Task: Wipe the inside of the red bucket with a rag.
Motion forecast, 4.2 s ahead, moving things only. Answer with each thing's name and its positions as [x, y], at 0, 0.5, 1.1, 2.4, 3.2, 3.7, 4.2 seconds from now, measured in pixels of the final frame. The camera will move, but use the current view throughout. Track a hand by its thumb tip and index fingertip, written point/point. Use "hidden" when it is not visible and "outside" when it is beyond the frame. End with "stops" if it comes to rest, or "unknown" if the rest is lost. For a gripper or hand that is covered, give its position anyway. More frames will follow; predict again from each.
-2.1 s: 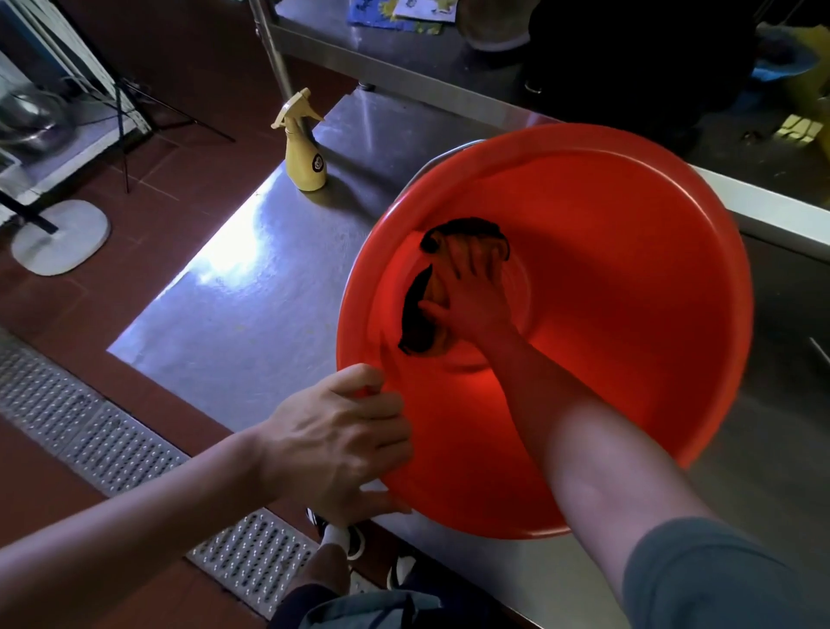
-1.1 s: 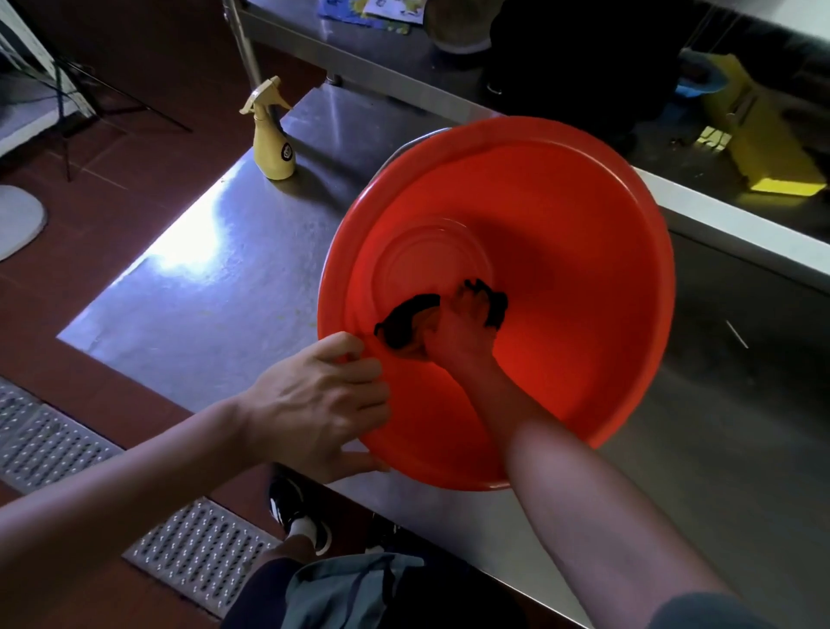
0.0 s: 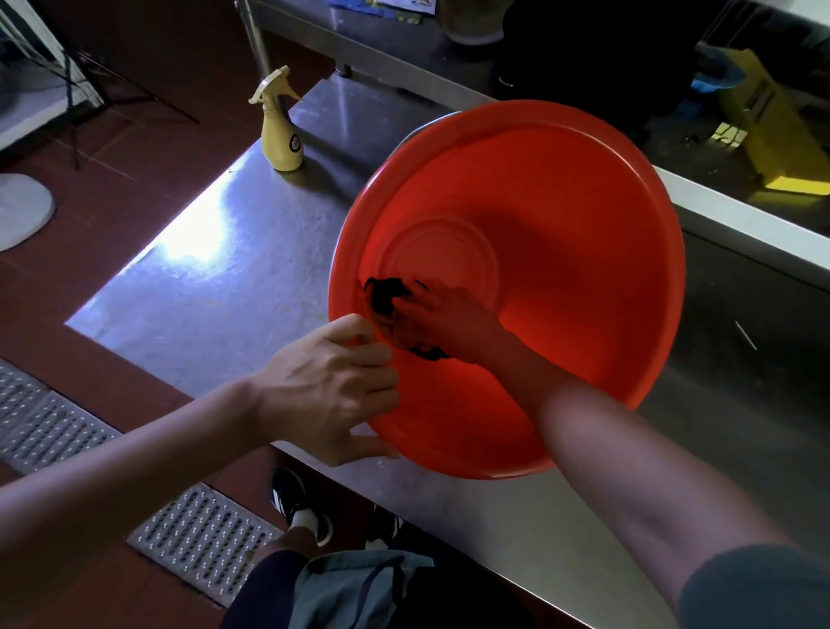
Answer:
red plastic bucket: [506, 288] [504, 285] [496, 278] [501, 287] [499, 294] [495, 294] [490, 275]
yellow and black rag: [405, 315] [406, 313] [397, 274] [445, 321] [421, 323] [407, 324] [395, 314]
left hand: [407, 431]/[365, 396] [398, 427]/[354, 393] [394, 422]/[350, 391] [402, 428]/[362, 395] [399, 436]/[359, 402] [384, 430]/[344, 398] [393, 419]/[346, 387]
right hand: [427, 334]/[400, 300] [422, 332]/[406, 335] [389, 300]/[380, 271] [421, 338]/[442, 306] [404, 348]/[426, 308] [451, 343]/[407, 328] [426, 348]/[391, 321]

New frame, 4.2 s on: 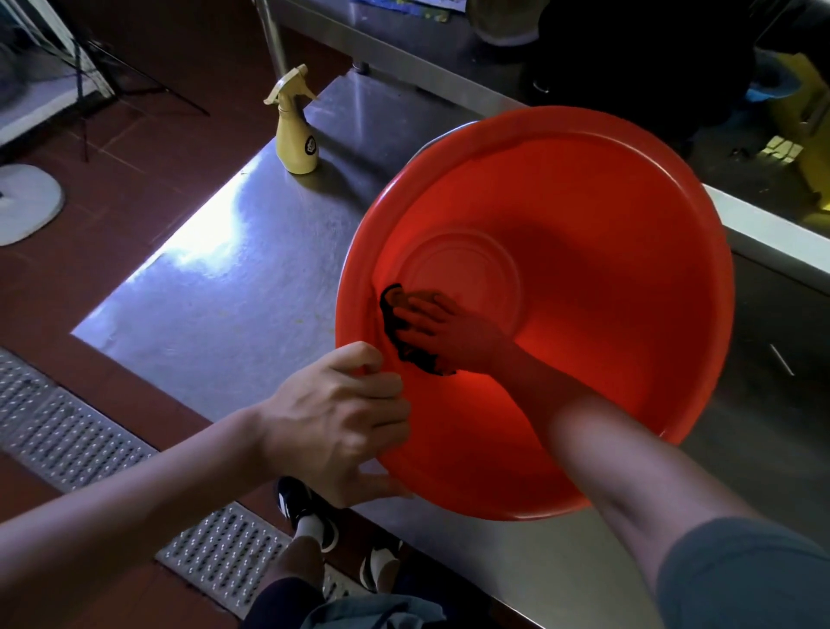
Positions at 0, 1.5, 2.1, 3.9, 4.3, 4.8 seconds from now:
red plastic bucket: [532, 311] [533, 312] [508, 323] [531, 358] [538, 354] [540, 365]
yellow and black rag: [412, 329] [487, 279] [470, 322] [411, 309] [404, 305] [432, 280]
left hand: [422, 467]/[371, 431] [416, 452]/[370, 406] [393, 464]/[351, 418] [431, 537]/[391, 505] [443, 541]/[397, 498] [429, 530]/[382, 495]
right hand: [445, 367]/[409, 337] [492, 314]/[488, 262] [456, 341]/[469, 300] [408, 371]/[389, 334] [396, 367]/[370, 330] [426, 307]/[418, 258]

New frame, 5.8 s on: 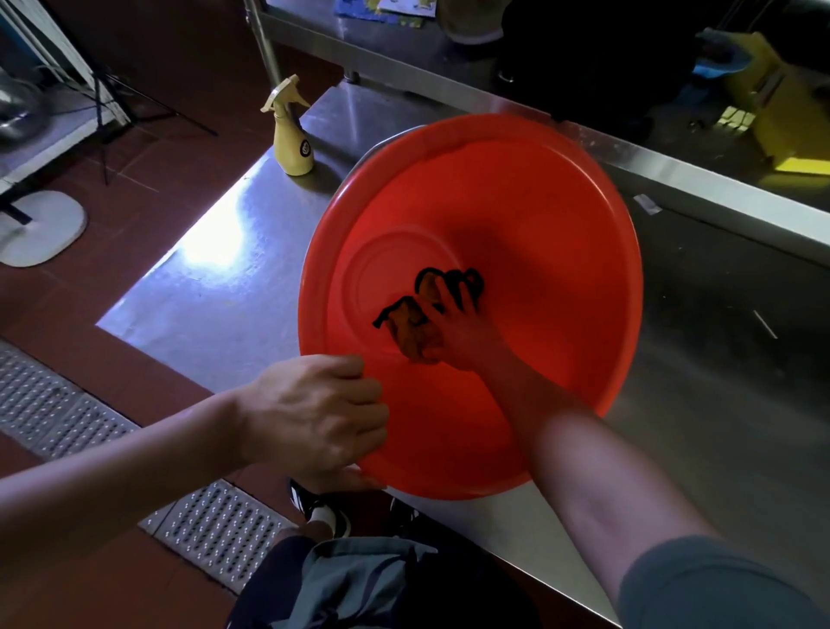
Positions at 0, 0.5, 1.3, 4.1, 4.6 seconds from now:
red plastic bucket: [471, 305] [463, 306] [455, 290] stops
yellow and black rag: [428, 311] [413, 328] [389, 328] [419, 322] [395, 336]
left hand: [392, 457]/[348, 423] [378, 456]/[334, 427] [371, 447]/[325, 414] [369, 433]/[325, 405] [378, 441]/[335, 405]
right hand: [425, 350]/[420, 292] [386, 354]/[396, 316] [409, 346]/[373, 340] [417, 345]/[430, 291] [420, 345]/[380, 329]

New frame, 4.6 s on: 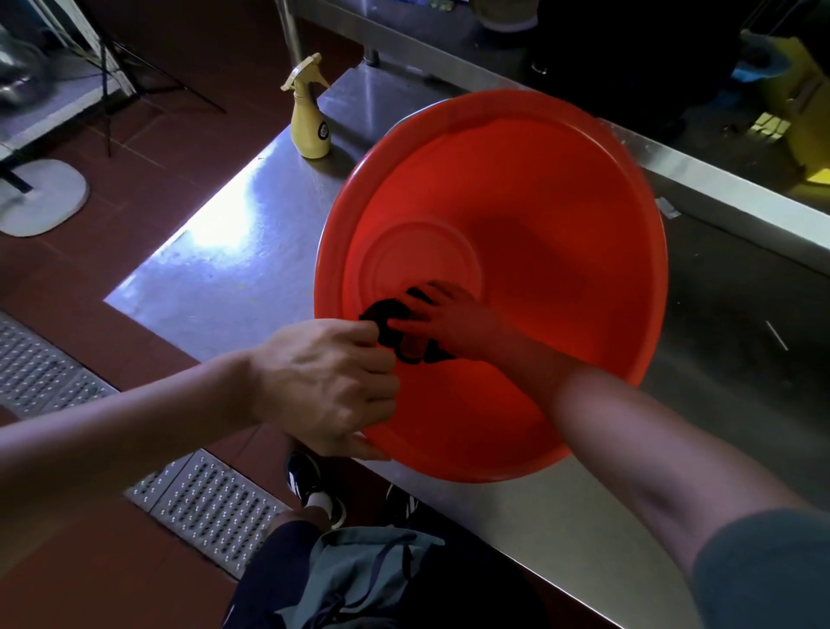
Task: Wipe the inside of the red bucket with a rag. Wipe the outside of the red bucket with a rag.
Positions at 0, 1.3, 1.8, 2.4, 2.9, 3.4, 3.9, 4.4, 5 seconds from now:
red plastic bucket: [490, 285] [497, 272] [498, 273] [486, 274] [475, 273] [447, 255] [360, 212] [329, 165] [419, 258]
yellow and black rag: [410, 328] [405, 243] [454, 275] [424, 314] [399, 325] [392, 273] [442, 165] [477, 163] [386, 211]
left hand: [403, 436]/[360, 396] [406, 418]/[361, 392] [425, 431]/[384, 400] [413, 433]/[370, 402] [404, 430]/[362, 400] [392, 396]/[346, 359] [387, 301]/[328, 281] [378, 120]/[312, 170] [346, 154]/[363, 207]
right hand: [435, 338]/[395, 320] [405, 271]/[397, 235] [446, 302]/[459, 257] [409, 338]/[439, 293] [380, 336]/[393, 338] [405, 295]/[398, 273] [437, 174]/[454, 135] [476, 162]/[497, 132] [388, 237]/[416, 169]

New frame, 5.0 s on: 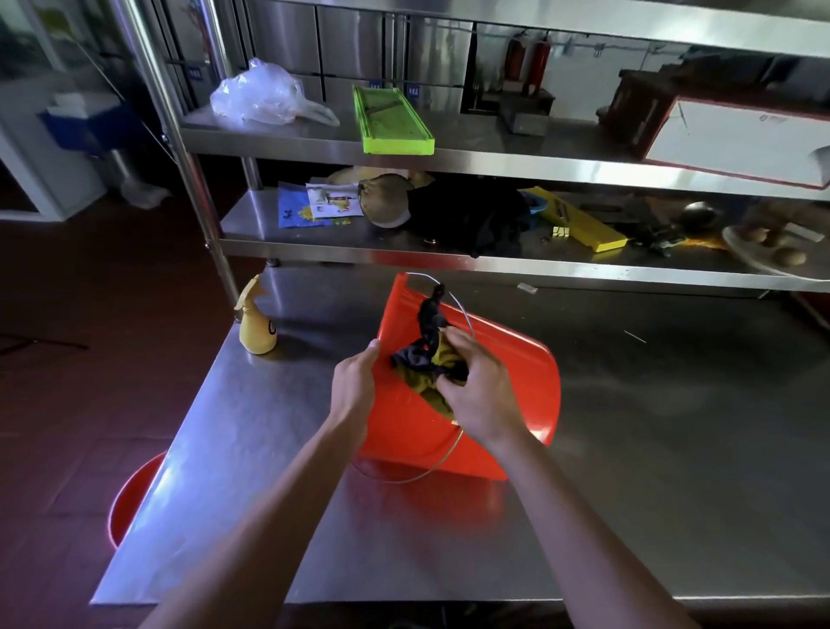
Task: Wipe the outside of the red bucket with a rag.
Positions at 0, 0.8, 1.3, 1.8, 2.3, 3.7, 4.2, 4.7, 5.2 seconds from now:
yellow and black rag: [431, 361] [423, 355] [416, 327] [421, 361] [474, 360] [437, 317] [495, 372] [501, 347] [494, 344]
left hand: [378, 337]/[396, 367] [378, 353]/[400, 358] [374, 362]/[392, 389] [375, 361]/[397, 366] [378, 351]/[399, 361] [368, 366]/[381, 402] [367, 354]/[389, 381] [384, 388]/[384, 419] [376, 296]/[397, 327]
right hand: [440, 377]/[440, 328] [418, 405]/[411, 354] [402, 351]/[407, 309] [409, 407]/[409, 366] [482, 383]/[488, 346] [446, 340]/[448, 306] [491, 396]/[502, 359] [499, 365]/[502, 356] [495, 362]/[492, 329]

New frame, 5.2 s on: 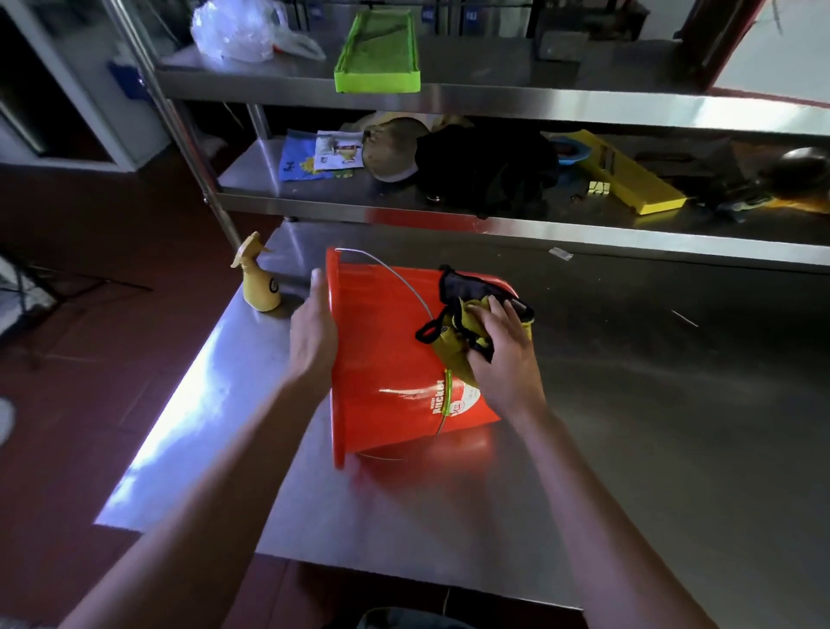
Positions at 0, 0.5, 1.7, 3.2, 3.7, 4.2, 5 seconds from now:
red plastic bucket: [421, 354] [436, 348] [445, 343] [471, 343] [468, 346] [464, 345] [476, 336]
yellow and black rag: [472, 324] [480, 322] [392, 303] [499, 309] [432, 304] [447, 306] [533, 318]
left hand: [324, 266]/[354, 300] [340, 301]/[349, 336] [347, 354]/[371, 361] [377, 305]/[386, 345] [375, 321]/[399, 336] [381, 320]/[389, 329] [394, 283]/[401, 319]
right hand: [471, 345]/[472, 306] [458, 344]/[464, 307] [377, 318]/[369, 285] [478, 316]/[481, 286] [400, 332]/[394, 290] [431, 321]/[430, 289] [515, 326]/[520, 303]

